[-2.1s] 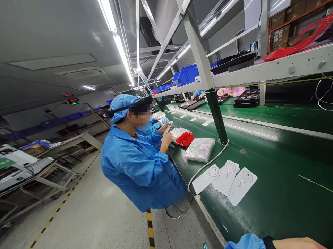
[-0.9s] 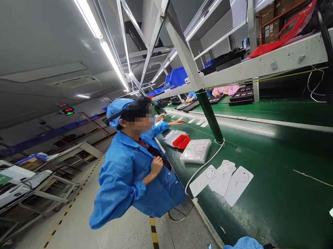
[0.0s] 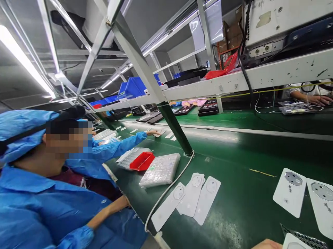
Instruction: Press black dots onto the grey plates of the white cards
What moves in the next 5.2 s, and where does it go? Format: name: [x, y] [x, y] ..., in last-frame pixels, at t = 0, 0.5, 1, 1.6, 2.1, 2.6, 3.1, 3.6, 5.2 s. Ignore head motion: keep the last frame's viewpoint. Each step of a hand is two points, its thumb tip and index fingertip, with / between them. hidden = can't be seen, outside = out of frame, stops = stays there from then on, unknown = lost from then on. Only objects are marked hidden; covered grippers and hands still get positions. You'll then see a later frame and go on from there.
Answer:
white card with grey plate: hidden [297, 247] [253, 246] outside outside outside outside [247, 143] [262, 145]
white card with grey plate: [191, 194] [191, 194] [191, 194] [191, 194] [191, 194] [191, 194] [191, 194] [191, 194] [197, 191]
clear sheet of black dots: [307, 237] [307, 237] outside [321, 236] [321, 236] [321, 236] [321, 236] outside outside

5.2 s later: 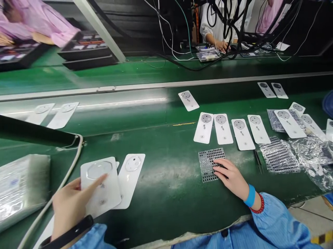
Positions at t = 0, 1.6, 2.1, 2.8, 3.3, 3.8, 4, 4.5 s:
white card with grey plate: [100, 187] hidden hidden [200, 175] [195, 176] [210, 173] [216, 174] [226, 180]
clear sheet of black dots: [212, 165] [214, 154] [212, 154] [207, 154] stops

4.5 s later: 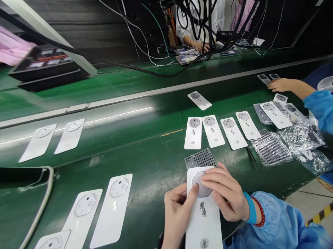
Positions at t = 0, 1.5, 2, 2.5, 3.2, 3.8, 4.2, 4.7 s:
white card with grey plate: [203, 210] hidden [172, 207] [173, 204] [194, 202] [194, 200] [194, 205] [198, 202]
right hand: [217, 192]/[202, 184] [199, 179]/[197, 179] [198, 178]/[196, 182] [199, 179]/[199, 183] [197, 185]/[191, 192] [203, 193]/[191, 187] [210, 189]/[198, 182] [201, 188]/[202, 184]

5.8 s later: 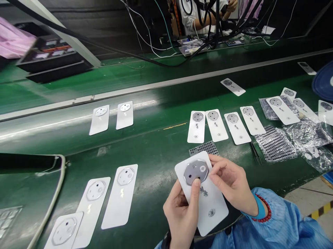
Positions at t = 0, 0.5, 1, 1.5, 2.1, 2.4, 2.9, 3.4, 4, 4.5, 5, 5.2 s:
white card with grey plate: [202, 193] [195, 185] [167, 97] [182, 93] stops
white card with grey plate: [125, 115] [125, 115] [125, 115] [133, 108] [181, 174] [183, 171] [189, 181] [192, 176] [193, 170] [173, 185] [199, 181] [199, 179]
clear sheet of black dots: [204, 151] [204, 151] [203, 163] [202, 158] [205, 158] [203, 159] [207, 155] [202, 161] [202, 162] [182, 165] stops
left hand: [199, 181]/[197, 179] [186, 164]/[189, 172] [159, 87]/[155, 88] [138, 102]/[134, 101] [183, 166]/[187, 161] [186, 164]/[191, 159] [192, 171]/[198, 168] [194, 169]/[197, 166] [193, 170]/[199, 172] [171, 181]/[174, 173] [201, 179]/[200, 171] [201, 178]/[201, 180]
right hand: [211, 176]/[212, 179] [208, 173]/[207, 172] [214, 156]/[211, 153] [212, 162]/[206, 159] [206, 166]/[205, 168] [205, 165]/[206, 167] [205, 165]/[204, 168] [205, 169]/[202, 170] [205, 171]/[204, 172] [208, 169]/[206, 172] [209, 171]/[200, 173] [210, 175]/[198, 173]

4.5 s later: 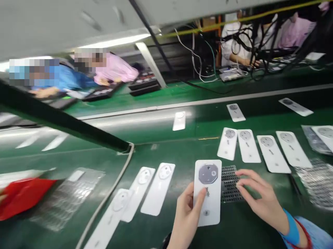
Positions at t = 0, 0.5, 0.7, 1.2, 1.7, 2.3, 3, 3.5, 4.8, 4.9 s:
white card with grey plate: [208, 192] [234, 195] [234, 193] [231, 199] [233, 202] [213, 193] [207, 210] [214, 205] [217, 205] [217, 204]
clear sheet of black dots: [231, 184] [231, 184] [231, 184] [231, 184] [231, 184] [231, 184] [226, 178] [229, 182] [230, 172] [231, 173]
left hand: [206, 188]/[207, 182] [235, 195]/[233, 187] [235, 193]/[234, 196] [235, 193]/[231, 188] [236, 193]/[235, 192] [214, 179]/[210, 178] [214, 187]/[214, 190] [218, 184]/[218, 184] [221, 183]/[222, 185] [221, 184]/[221, 185]
right hand: [240, 188]/[238, 191] [244, 190]/[236, 188] [245, 194]/[234, 187] [250, 201]/[241, 189] [243, 191]/[236, 179] [243, 182]/[236, 173] [230, 184]/[226, 181] [230, 186]/[226, 187] [232, 186]/[226, 187] [232, 188]/[226, 188]

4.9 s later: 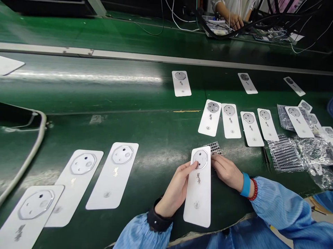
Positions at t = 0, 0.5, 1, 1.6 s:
white card with grey plate: [198, 185] [189, 186] [211, 198] [213, 195]
clear sheet of black dots: [213, 150] [210, 161] [208, 157] [208, 157]
left hand: [202, 162]/[202, 164] [190, 165]/[192, 163] [210, 190]/[213, 182] [211, 187]/[216, 188]
right hand: [214, 165]/[207, 165] [217, 163]/[215, 167] [220, 181]/[213, 189] [226, 187]/[211, 186]

